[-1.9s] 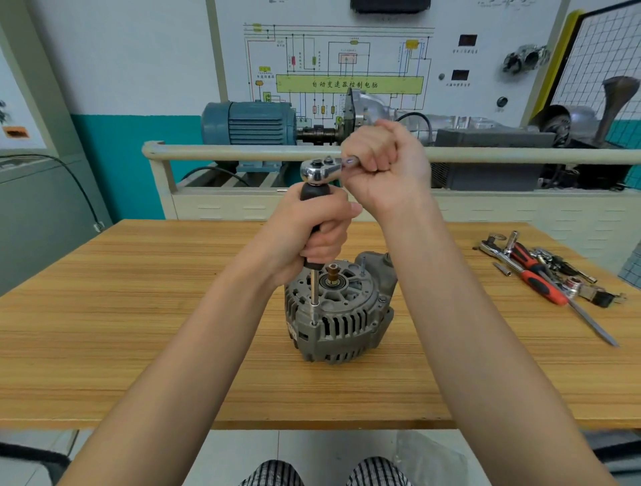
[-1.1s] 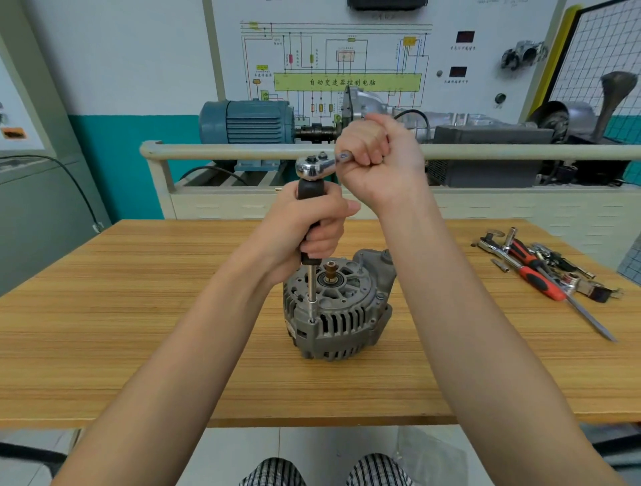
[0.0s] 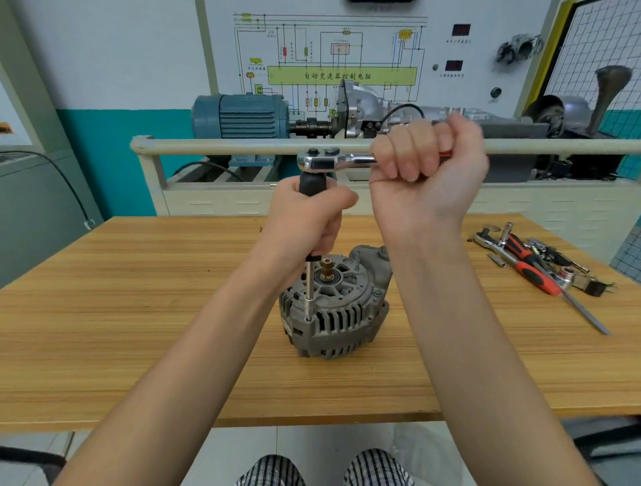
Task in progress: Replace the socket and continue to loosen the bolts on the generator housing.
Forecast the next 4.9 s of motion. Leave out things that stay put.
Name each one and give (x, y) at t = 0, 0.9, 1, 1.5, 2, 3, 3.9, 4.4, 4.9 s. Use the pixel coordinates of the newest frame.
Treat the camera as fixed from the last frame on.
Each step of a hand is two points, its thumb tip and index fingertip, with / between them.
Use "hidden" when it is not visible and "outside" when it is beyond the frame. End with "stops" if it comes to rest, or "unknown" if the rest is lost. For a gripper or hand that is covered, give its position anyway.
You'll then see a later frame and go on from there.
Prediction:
ratchet wrench with red and black handle: (386, 159) (391, 163) (396, 175) (346, 147) (383, 164) (376, 155) (362, 146) (388, 164) (346, 145)
left hand: (356, 202)/(324, 212) (339, 199)/(316, 208) (339, 199)/(319, 211) (356, 207)/(318, 225) (340, 202)/(313, 212) (352, 191)/(324, 209) (353, 190)/(324, 201) (333, 182)/(316, 190) (349, 195)/(306, 205)
right hand: (432, 114)/(444, 152) (432, 106)/(434, 156) (447, 112)/(436, 175) (353, 110)/(380, 141) (428, 97)/(411, 163) (423, 104)/(436, 148) (400, 92)/(417, 127) (433, 99)/(427, 160) (362, 101)/(390, 134)

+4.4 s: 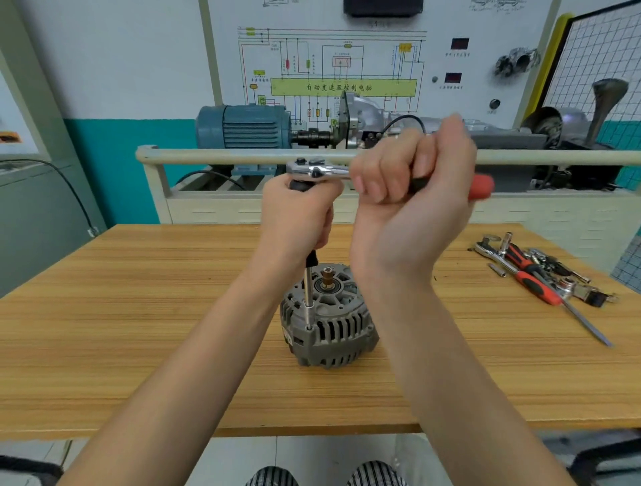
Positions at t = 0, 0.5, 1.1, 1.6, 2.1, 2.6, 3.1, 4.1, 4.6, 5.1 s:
ratchet wrench with red and black handle: (387, 178) (347, 158) (365, 162) (376, 170) (353, 162) (390, 186) (354, 162) (367, 164) (358, 163) (386, 184)
left hand: (334, 194)/(317, 202) (349, 207)/(307, 217) (342, 206)/(310, 216) (339, 208)/(312, 215) (359, 212)/(330, 223) (336, 199)/(315, 206) (356, 208)/(319, 220) (339, 197)/(312, 214) (353, 206)/(323, 221) (342, 192)/(319, 204)
right hand: (430, 117)/(423, 175) (362, 116)/(389, 148) (404, 108)/(416, 152) (416, 121)/(423, 160) (369, 122)/(396, 154) (434, 123)/(413, 192) (374, 123)/(397, 153) (406, 123)/(416, 153) (382, 118)/(403, 150) (431, 127)/(412, 181)

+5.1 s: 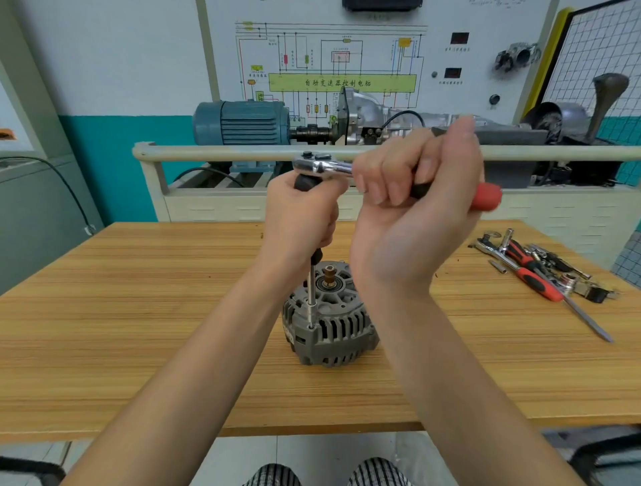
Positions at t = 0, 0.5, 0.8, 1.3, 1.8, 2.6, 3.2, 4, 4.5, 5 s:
ratchet wrench with red and black handle: (393, 180) (358, 157) (394, 177) (357, 155) (397, 170) (393, 185) (377, 161) (368, 158) (381, 161) (392, 170)
left hand: (344, 189)/(322, 201) (364, 207)/(319, 224) (340, 191)/(322, 205) (368, 213)/(322, 226) (349, 200)/(323, 211) (341, 196)/(321, 211) (347, 197)/(315, 208) (351, 196)/(315, 214) (356, 204)/(332, 215) (343, 192)/(315, 208)
right hand: (439, 121)/(421, 177) (375, 114)/(402, 149) (439, 121)/(428, 182) (373, 117)/(399, 151) (440, 109)/(428, 175) (438, 124)/(417, 176) (415, 116)/(428, 149) (404, 116)/(421, 149) (426, 110)/(441, 153) (432, 114)/(430, 164)

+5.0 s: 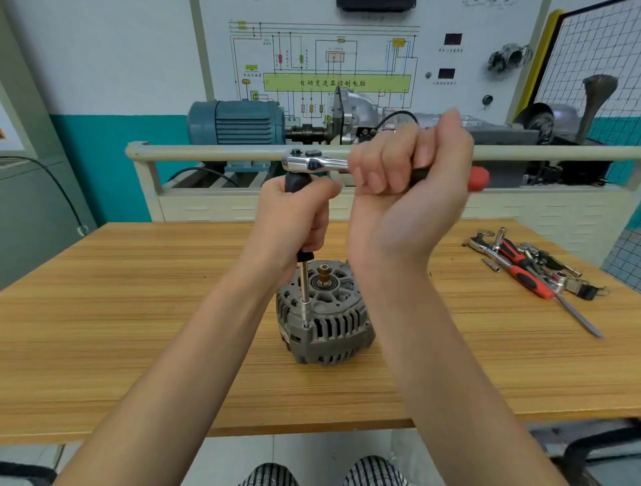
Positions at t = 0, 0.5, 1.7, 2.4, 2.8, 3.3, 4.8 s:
ratchet wrench with red and black handle: (385, 169) (357, 156) (376, 163) (336, 153) (370, 169) (343, 154) (356, 159)
left hand: (337, 191)/(309, 207) (349, 202)/(321, 218) (331, 192)/(306, 201) (352, 200)/(307, 216) (330, 189)/(309, 195) (355, 200)/(309, 213) (346, 213)/(309, 218)
right hand: (423, 113)/(421, 163) (389, 116)/(409, 149) (417, 112)/(422, 157) (349, 114)/(374, 147) (413, 104)/(395, 175) (363, 119)/(385, 151) (398, 107)/(414, 147)

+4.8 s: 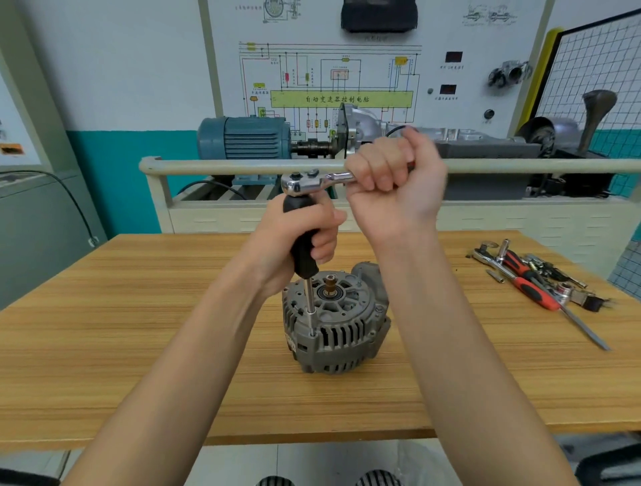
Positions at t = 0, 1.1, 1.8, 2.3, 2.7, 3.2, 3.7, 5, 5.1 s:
ratchet wrench with red and black handle: (361, 175) (346, 167) (364, 173) (383, 181) (357, 170) (380, 177) (353, 169) (349, 169) (360, 171)
left hand: (352, 225)/(317, 231) (356, 207)/(320, 225) (344, 211)/(329, 221) (334, 201)/(314, 211) (348, 217)/(319, 226) (333, 203)/(314, 213) (367, 218)/(328, 230) (353, 205)/(318, 227) (343, 202)/(313, 218)
right hand: (399, 127)/(415, 165) (365, 133)/(386, 165) (399, 128)/(415, 166) (423, 128)/(420, 177) (389, 124)/(408, 158) (418, 123)/(414, 174) (368, 138)/(388, 167) (365, 130)/(390, 162) (389, 129)/(406, 159)

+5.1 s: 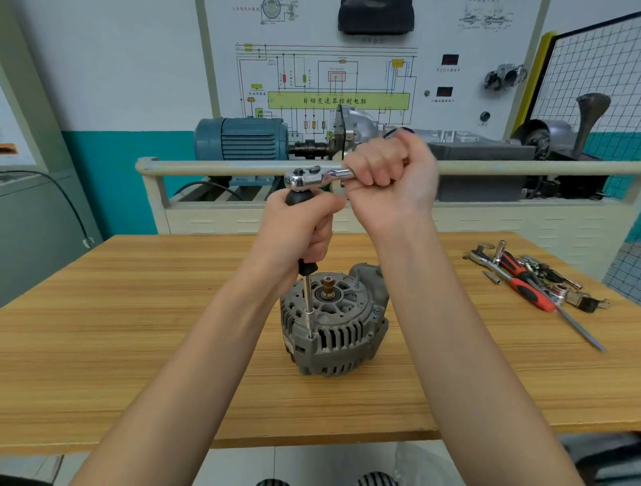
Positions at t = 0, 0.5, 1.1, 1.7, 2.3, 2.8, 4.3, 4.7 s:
ratchet wrench with red and black handle: (359, 172) (356, 170) (389, 180) (338, 169) (364, 169) (378, 175) (343, 167) (384, 176)
left hand: (341, 204)/(312, 220) (354, 214)/(326, 225) (343, 209)/(319, 221) (350, 209)/(314, 228) (353, 215)/(327, 230) (343, 206)/(318, 217) (356, 209)/(323, 227) (341, 200)/(313, 216)
right hand: (388, 130)/(404, 160) (385, 132)/(403, 160) (430, 131)/(429, 180) (352, 135)/(378, 162) (396, 125)/(414, 156) (415, 128)/(429, 164) (353, 133)/(378, 161) (422, 124)/(422, 167)

